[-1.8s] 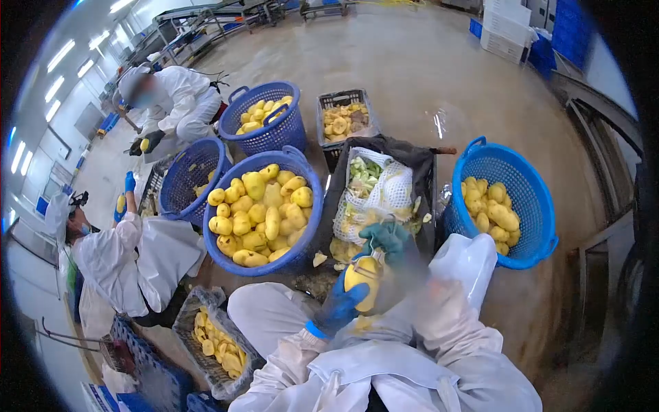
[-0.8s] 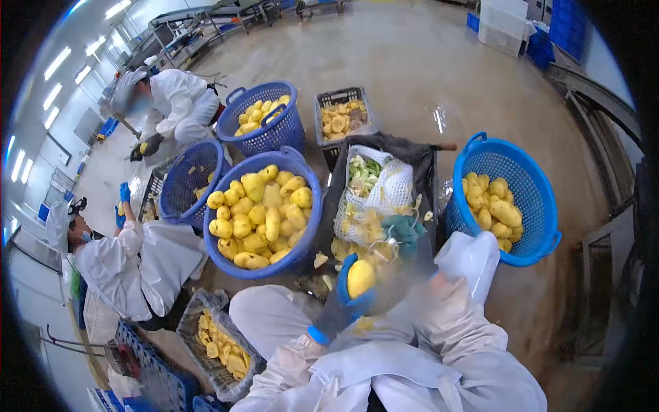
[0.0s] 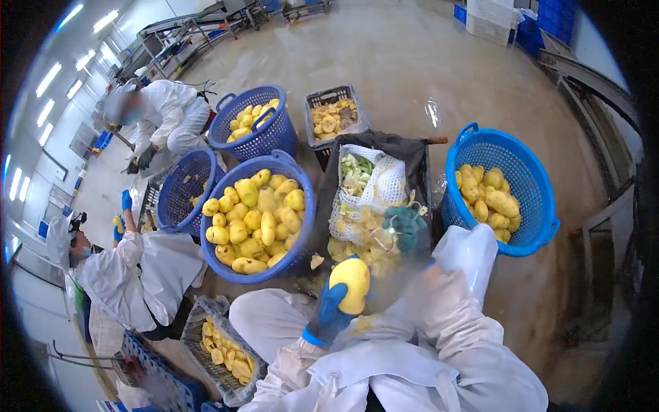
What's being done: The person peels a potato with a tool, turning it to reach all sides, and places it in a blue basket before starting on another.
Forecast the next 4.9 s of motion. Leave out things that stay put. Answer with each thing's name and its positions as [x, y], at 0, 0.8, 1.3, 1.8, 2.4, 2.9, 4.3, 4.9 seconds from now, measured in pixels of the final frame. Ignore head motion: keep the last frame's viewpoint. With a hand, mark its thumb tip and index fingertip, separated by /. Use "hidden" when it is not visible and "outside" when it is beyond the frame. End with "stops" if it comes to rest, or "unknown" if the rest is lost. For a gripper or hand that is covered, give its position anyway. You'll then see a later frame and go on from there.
peeled oval yellow potato: [351, 284] [349, 281] [353, 278] [352, 278] [353, 278] [352, 273] stops
metal vegetable peeler: [385, 239] [379, 243] [363, 265] [360, 268] [358, 275] [365, 264] [367, 245] [375, 233]
left hand: [343, 287]/[354, 266] [334, 274]/[354, 261] [336, 267]/[353, 259] [339, 267]/[354, 259] [338, 265]/[356, 258] [353, 270]/[354, 256] [360, 277]/[345, 255] [335, 261]/[347, 254]
right hand: [392, 223]/[383, 221] [381, 225]/[373, 222] [371, 235]/[360, 237] [373, 238]/[365, 239] [366, 253]/[359, 244] [374, 237]/[364, 232] [379, 219]/[365, 222] [382, 219]/[373, 216]

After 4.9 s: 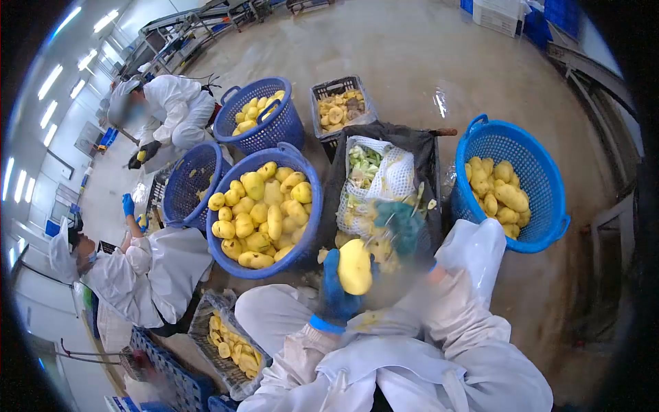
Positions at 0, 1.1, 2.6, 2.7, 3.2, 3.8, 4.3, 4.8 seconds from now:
peeled oval yellow potato: [354, 267] [352, 264] [353, 267] [359, 279] [353, 270] [355, 265] [354, 264] [361, 271]
metal vegetable peeler: [383, 229] [384, 233] [387, 232] [363, 272] [384, 244] [364, 268] [382, 248] [396, 231]
left hand: [342, 258]/[355, 250] [338, 254]/[352, 245] [365, 270]/[359, 251] [352, 264]/[362, 252] [338, 260]/[356, 250] [353, 262]/[357, 250] [350, 256]/[356, 248] [373, 277]/[364, 256]
right hand: [391, 215]/[381, 211] [387, 229]/[374, 224] [397, 212]/[385, 208] [378, 231]/[366, 229] [396, 218]/[381, 220] [380, 237]/[372, 229] [396, 223]/[382, 220] [409, 213]/[391, 212]

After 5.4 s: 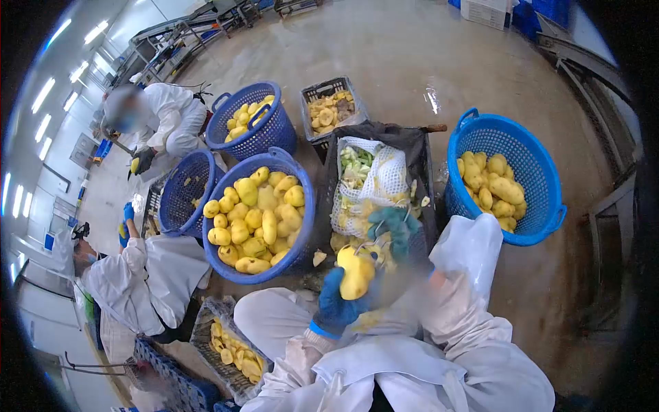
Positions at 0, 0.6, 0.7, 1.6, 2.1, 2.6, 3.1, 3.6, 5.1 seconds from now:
metal vegetable peeler: [373, 247] [385, 240] [369, 260] [377, 245] [371, 253] [421, 193] [362, 269] [383, 234] [420, 197]
left hand: [340, 273]/[362, 258] [370, 287]/[357, 255] [370, 287]/[355, 257] [369, 286]/[347, 249] [355, 286]/[354, 259] [336, 269]/[350, 258] [342, 261]/[350, 249] [369, 274]/[351, 253] [352, 276]/[338, 255]
right hand: [391, 214]/[377, 219] [396, 206]/[385, 213] [386, 217]/[376, 222] [390, 216]/[380, 221] [390, 220]/[374, 223] [404, 198]/[395, 200] [380, 237]/[371, 238] [387, 215]/[378, 216] [406, 203]/[393, 203]

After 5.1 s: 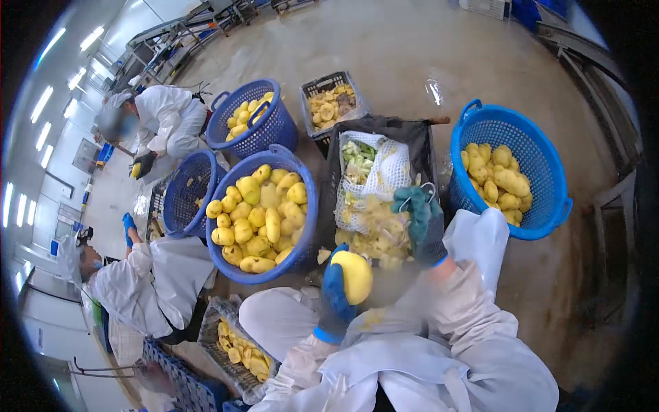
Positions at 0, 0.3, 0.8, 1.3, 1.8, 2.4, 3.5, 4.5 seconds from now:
peeled oval yellow potato: [354, 276] [359, 278] [359, 274] [360, 278] [355, 276] [287, 189] hidden hidden
long yellow potato: [273, 225] [273, 225] [273, 225] [273, 225] [273, 225] [273, 225] [289, 214] [343, 261]
metal vegetable peeler: [424, 194] [394, 224] [367, 269] [378, 240] [389, 213] [416, 195] [394, 199] [374, 217]
left hand: [357, 275]/[342, 253] [371, 281]/[348, 255] [372, 282]/[359, 254] [349, 273]/[363, 257] [341, 260]/[367, 249] [301, 187]/[289, 180] [274, 213]/[296, 199] [358, 268]/[340, 240]
right hand: [409, 200]/[397, 200] [393, 215]/[384, 213] [395, 227]/[374, 226] [390, 211]/[378, 211] [404, 189]/[390, 193] [426, 160]/[423, 165] [395, 182]/[389, 180] [375, 200]/[367, 195]

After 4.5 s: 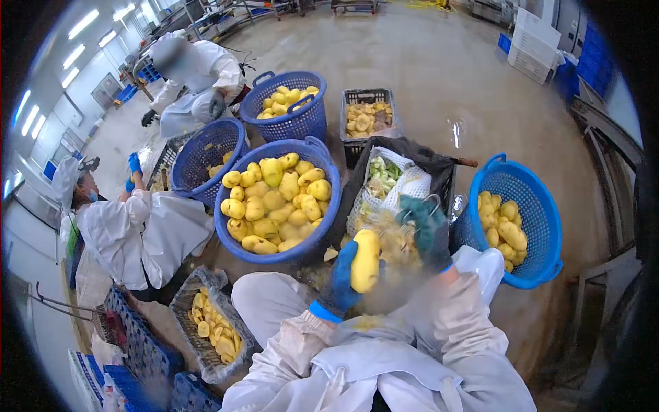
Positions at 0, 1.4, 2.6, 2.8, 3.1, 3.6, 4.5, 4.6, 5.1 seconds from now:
long yellow potato: [364, 261] [370, 256] [383, 271] [377, 269] [379, 272] [384, 278] [384, 269] [380, 274] [381, 275]
metal vegetable peeler: [404, 229] [398, 243] [394, 257] [413, 233] [420, 231] [418, 229] [428, 222] [419, 239] [416, 234]
left hand: [376, 271]/[363, 242] [355, 242]/[372, 236] [384, 280]/[376, 253] [382, 286]/[372, 258] [386, 285]/[380, 255] [389, 290]/[384, 257] [391, 284]/[382, 250] [379, 273]/[381, 259] [389, 286]/[375, 254]
right hand: [409, 213]/[402, 207] [407, 225]/[396, 221] [409, 226]/[397, 222] [429, 212]/[411, 211] [431, 213]/[417, 212] [423, 215]/[414, 214] [433, 210]/[424, 210] [438, 219]/[423, 218] [435, 219]/[422, 215]

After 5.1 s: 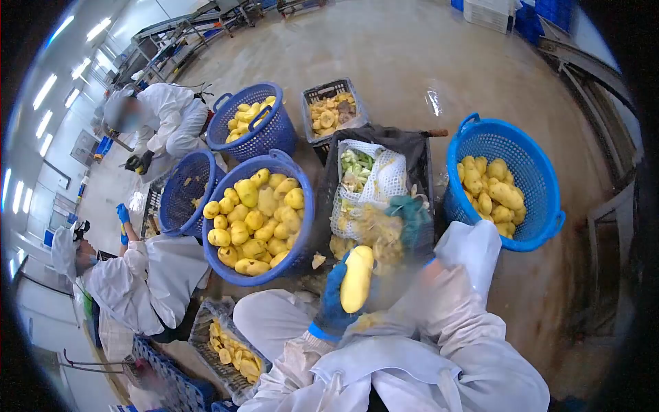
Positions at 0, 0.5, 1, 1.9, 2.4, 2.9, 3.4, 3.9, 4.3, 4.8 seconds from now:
metal vegetable peeler: [390, 226] [361, 269] [375, 245] [367, 255] [384, 234] [375, 240] [369, 253] [380, 238] [382, 245] [383, 239]
left hand: [370, 287]/[348, 257] [360, 279]/[343, 257] [350, 268]/[352, 257] [363, 282]/[360, 260] [345, 269]/[359, 260] [360, 275]/[359, 259] [355, 272]/[367, 261] [367, 286]/[365, 264] [373, 291]/[360, 256] [374, 293]/[357, 256]
right hand: [407, 205]/[393, 204] [385, 240]/[367, 233] [374, 243]/[371, 228] [381, 233]/[365, 229] [381, 225]/[373, 222] [389, 217]/[373, 219] [387, 213]/[374, 216] [396, 209]/[384, 210] [394, 215]/[383, 219] [392, 217]/[383, 213]

